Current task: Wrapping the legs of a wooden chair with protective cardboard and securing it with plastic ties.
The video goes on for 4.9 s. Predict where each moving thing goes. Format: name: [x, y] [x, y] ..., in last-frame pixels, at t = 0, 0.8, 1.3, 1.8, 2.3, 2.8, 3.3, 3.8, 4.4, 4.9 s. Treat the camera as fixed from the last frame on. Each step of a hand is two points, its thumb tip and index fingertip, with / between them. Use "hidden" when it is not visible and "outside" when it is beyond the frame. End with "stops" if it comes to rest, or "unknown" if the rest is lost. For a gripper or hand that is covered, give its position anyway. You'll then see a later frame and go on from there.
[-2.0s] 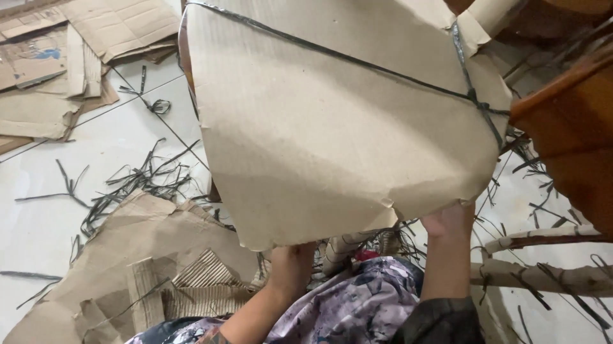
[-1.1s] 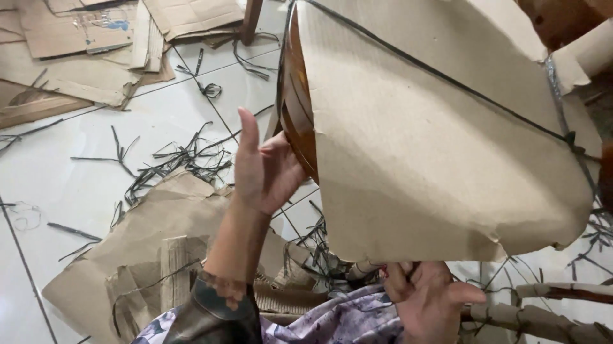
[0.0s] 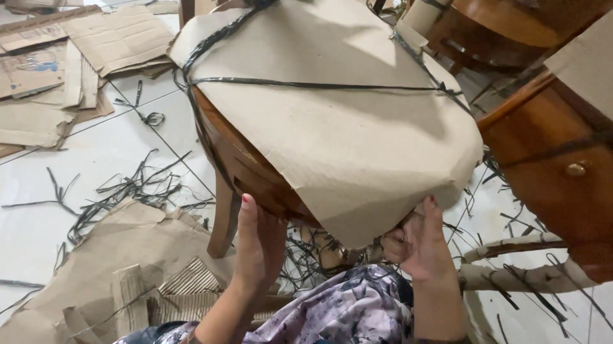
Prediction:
wooden chair with cardboard-covered seat: [326, 119] [299, 123] [315, 138] [315, 138] [314, 150] [314, 154] [329, 143] stops
corrugated cardboard piece: [196, 308] [196, 308] [196, 308] [196, 308] [196, 308] [196, 308] [168, 325] outside outside outside
left hand: [246, 196]/[277, 165] [320, 255]/[290, 204] [293, 320]/[288, 294] [250, 312]/[243, 296] [251, 297]/[240, 288] [244, 297]/[235, 285] [195, 280]/[191, 276] [166, 277]/[174, 265] [122, 254]/[107, 241] [158, 252]/[165, 251]
right hand: [428, 198]/[378, 199] [442, 165]/[406, 147] [340, 245]/[344, 261] [299, 251]/[308, 238] [273, 280]/[281, 263] [308, 255]/[324, 247] [269, 292]/[275, 274] [201, 295]/[199, 281] [212, 270]/[211, 268] [222, 305]/[227, 288]

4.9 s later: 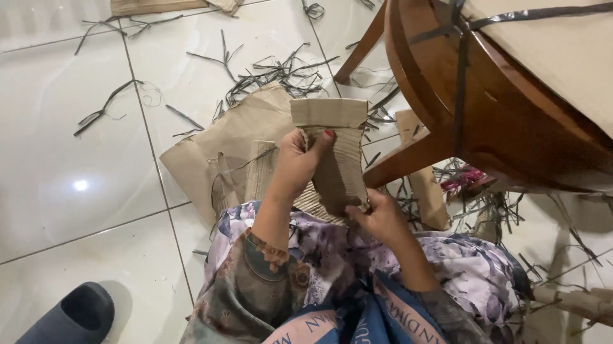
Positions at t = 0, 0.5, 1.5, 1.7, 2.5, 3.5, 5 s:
corrugated cardboard piece: [335, 158] [373, 186] [389, 208] [433, 247] [405, 190] [394, 191] [394, 166]
left hand: [335, 130]/[336, 134] [377, 172]/[374, 171] [390, 195]/[401, 208] [443, 214]/[439, 203] [400, 182]/[400, 176] [395, 171]/[405, 175] [432, 220]/[419, 231]
right hand: [346, 207]/[352, 195] [368, 200]/[375, 210] [380, 255]/[388, 201] [383, 239]/[398, 198] [382, 176]/[391, 177] [359, 201]/[363, 206] [471, 231]/[463, 210]

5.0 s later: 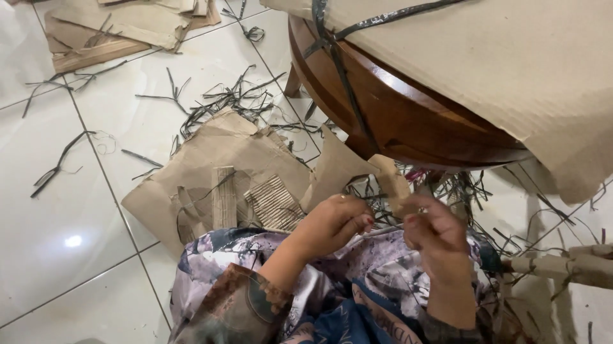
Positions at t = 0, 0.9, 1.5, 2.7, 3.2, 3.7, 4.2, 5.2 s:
corrugated cardboard piece: [333, 172] [333, 172] [333, 172] [348, 176] [353, 157] [347, 157] [338, 150] [334, 151]
black plastic tie: [378, 198] [370, 183] [356, 178] [318, 147] [360, 168] [377, 167] [377, 168] [373, 179]
left hand: [375, 217]/[367, 229] [306, 145]/[315, 140] [319, 131]/[335, 150] [313, 143]/[322, 140] [352, 161]/[354, 156] [356, 158]/[359, 157] [364, 164]/[365, 162] [364, 173]/[366, 168]
right hand: [416, 220]/[407, 200] [456, 204]/[446, 195] [402, 167]/[392, 176] [356, 178]/[377, 173] [367, 166]/[385, 153] [387, 164]/[396, 164] [386, 166]/[388, 160] [376, 204]/[375, 197]

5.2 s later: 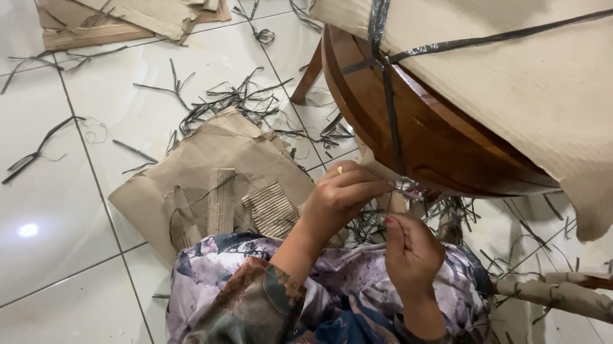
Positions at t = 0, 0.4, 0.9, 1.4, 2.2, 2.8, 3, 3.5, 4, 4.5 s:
corrugated cardboard piece: [369, 170] [372, 166] [373, 164] [382, 163] [367, 167] stops
black plastic tie: [391, 199] [380, 194] [373, 196] [381, 192] [369, 187] [375, 194] [378, 193] [368, 201] [375, 194] [380, 186]
left hand: [385, 193]/[389, 188] [385, 197]/[387, 183] [377, 190]/[383, 185] [389, 187]/[392, 189] [365, 174]/[368, 179] [384, 196]/[375, 194] [378, 193]/[371, 196] [366, 181]/[365, 183] [360, 170]/[360, 171] [381, 186]/[377, 181]
right hand: [389, 223]/[388, 216] [376, 203]/[374, 203] [374, 207]/[372, 198] [387, 189]/[388, 191] [395, 192]/[387, 193] [391, 195]/[388, 197] [399, 193]/[398, 197] [389, 208]/[390, 218] [399, 183]/[389, 188] [397, 181]/[393, 184]

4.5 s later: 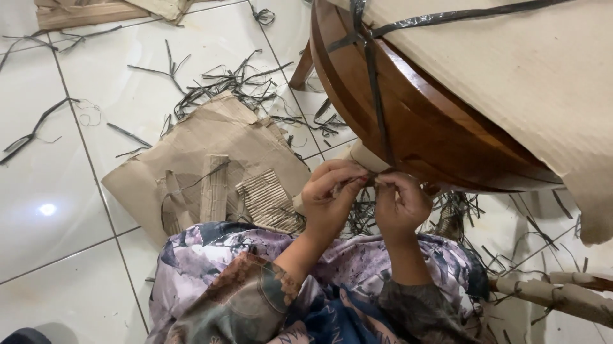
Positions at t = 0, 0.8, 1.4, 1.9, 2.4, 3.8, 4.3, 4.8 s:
black plastic tie: hidden hidden hidden hidden hidden hidden [369, 200] [378, 224]
left hand: [367, 176]/[363, 171] [368, 178]/[371, 172] [369, 170]/[369, 170] [356, 203]/[362, 154] [377, 183]/[351, 148] [329, 273]/[323, 259] [333, 295]/[331, 279] [372, 233]/[366, 206]
right hand: [387, 171]/[382, 175] [372, 200]/[362, 192] [375, 184]/[380, 181] [373, 186]/[376, 189] [382, 175]/[375, 180] [364, 231]/[358, 227] [368, 190]/[366, 192] [380, 219]/[377, 222]

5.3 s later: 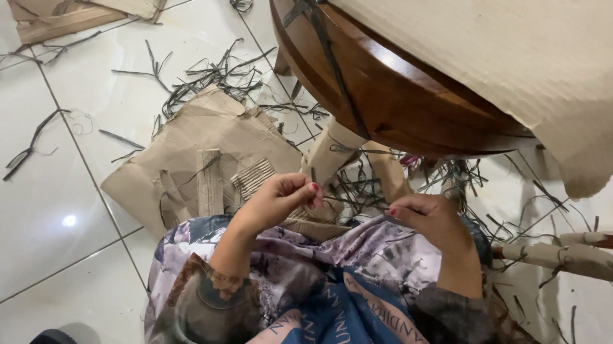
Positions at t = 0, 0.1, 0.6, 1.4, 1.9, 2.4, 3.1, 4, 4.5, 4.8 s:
black plastic tie: [350, 202] [352, 200] [378, 164] [305, 167] [341, 184] [334, 174] [329, 173] [322, 165] [333, 164] [341, 172]
left hand: [317, 185]/[321, 200] [305, 173]/[313, 187] [303, 150]/[305, 117] [278, 166]/[278, 164] [329, 183]/[333, 182] [330, 177]/[327, 174] [320, 163]/[315, 154] [293, 166]/[306, 172] [326, 168]/[328, 177] [337, 175]/[338, 172]
right hand: [389, 212]/[386, 211] [406, 203]/[404, 200] [382, 161]/[383, 159] [369, 173]/[369, 170] [335, 194]/[332, 190] [340, 182]/[338, 180] [347, 180]/[339, 182] [349, 173]/[351, 172] [363, 155]/[359, 156] [366, 151]/[363, 156]

